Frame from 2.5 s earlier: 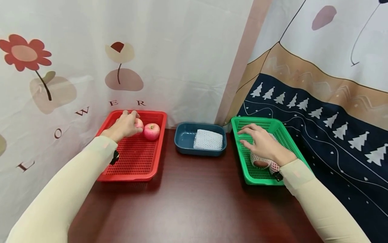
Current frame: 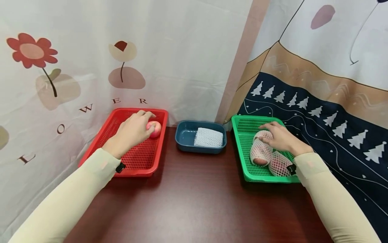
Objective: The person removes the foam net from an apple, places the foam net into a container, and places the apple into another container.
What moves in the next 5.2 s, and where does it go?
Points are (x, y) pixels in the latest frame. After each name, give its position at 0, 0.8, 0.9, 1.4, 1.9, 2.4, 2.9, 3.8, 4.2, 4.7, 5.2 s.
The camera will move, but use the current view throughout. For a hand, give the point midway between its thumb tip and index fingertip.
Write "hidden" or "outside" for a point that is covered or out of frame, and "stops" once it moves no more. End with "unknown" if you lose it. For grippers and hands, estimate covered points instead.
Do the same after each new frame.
left hand: (148, 123) (171, 138) (174, 140) (190, 152) (208, 161) (222, 164) (236, 164) (244, 161) (244, 160) unknown

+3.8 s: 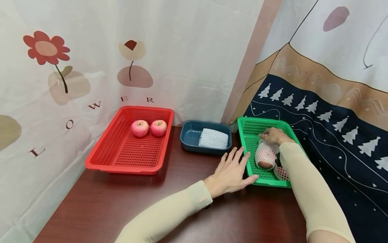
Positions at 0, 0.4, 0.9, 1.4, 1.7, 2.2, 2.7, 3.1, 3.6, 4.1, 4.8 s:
pink-red apple: (267, 138) (267, 138) (267, 138) (267, 137) (266, 135) (266, 131) (264, 125) (264, 122) (260, 123) (253, 127) (239, 139)
white foam net: (266, 138) (266, 138) (266, 138) (266, 137) (265, 136) (265, 132) (263, 127) (262, 125) (258, 126) (252, 129) (237, 141)
right hand: (258, 135) (257, 138) (257, 138) (258, 134) (257, 132) (257, 128) (256, 121) (255, 118) (253, 118) (246, 122) (230, 136)

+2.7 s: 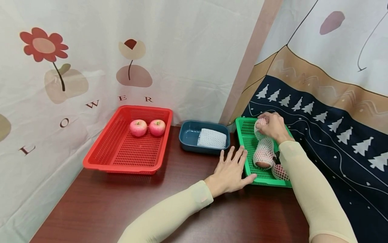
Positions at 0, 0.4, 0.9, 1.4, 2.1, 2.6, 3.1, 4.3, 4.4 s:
pink-red apple: (263, 126) (262, 122) (258, 123) (252, 126) (239, 138) (229, 149) (225, 155) (209, 167) (208, 167)
white foam net: (261, 128) (261, 125) (257, 126) (251, 128) (237, 141) (228, 151) (223, 157) (209, 169) (208, 169)
left hand: (247, 163) (247, 162) (245, 162) (237, 161) (217, 161) (206, 161) (199, 163) (190, 167) unknown
right hand: (254, 122) (253, 118) (251, 118) (244, 122) (229, 136) (220, 147) (214, 155) (199, 168) (198, 168)

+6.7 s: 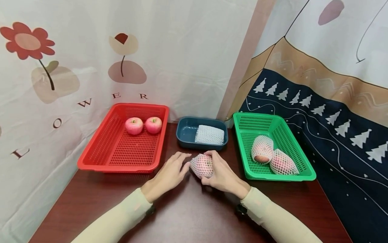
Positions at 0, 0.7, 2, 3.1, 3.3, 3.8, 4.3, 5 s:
pink-red apple: (203, 166) (203, 171) (198, 173) (188, 168) (187, 167) (186, 166) (184, 164) (178, 157)
white foam net: (202, 166) (202, 171) (201, 175) (197, 167) (198, 166) (202, 166) (208, 165) (212, 147)
left hand: (185, 160) (188, 164) (194, 172) (189, 167) (189, 167) (187, 167) (183, 163) (178, 156)
right hand: (198, 166) (196, 170) (194, 168) (200, 163) (200, 161) (204, 163) (207, 159) (210, 142)

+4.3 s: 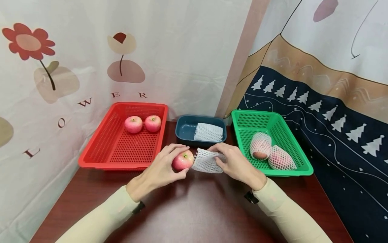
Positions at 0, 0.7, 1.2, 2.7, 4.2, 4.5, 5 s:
pink-red apple: (183, 161) (178, 155) (178, 153) (177, 153) (173, 144) (170, 140) (163, 134)
white foam net: (207, 161) (210, 144) (210, 134) (183, 131) (188, 132) stops
left hand: (183, 160) (178, 153) (178, 152) (177, 152) (173, 142) (170, 139) (162, 133)
right hand: (206, 155) (209, 139) (208, 128) (181, 132) (182, 128) (188, 126) (193, 127)

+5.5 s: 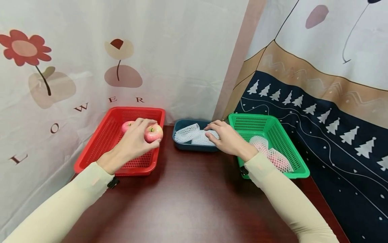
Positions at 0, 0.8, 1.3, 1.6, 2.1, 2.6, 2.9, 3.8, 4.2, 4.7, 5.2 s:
pink-red apple: (153, 134) (146, 130) (140, 130) (138, 132) (139, 133) (139, 137) stops
left hand: (151, 133) (143, 129) (136, 130) (134, 131) (135, 132) (136, 133) (136, 134) (143, 131) (155, 134) (173, 142) (194, 152)
right hand: (200, 133) (213, 136) (219, 136) (223, 134) (229, 133) (232, 133) (234, 133) (239, 130) (241, 134) (245, 147) (251, 155)

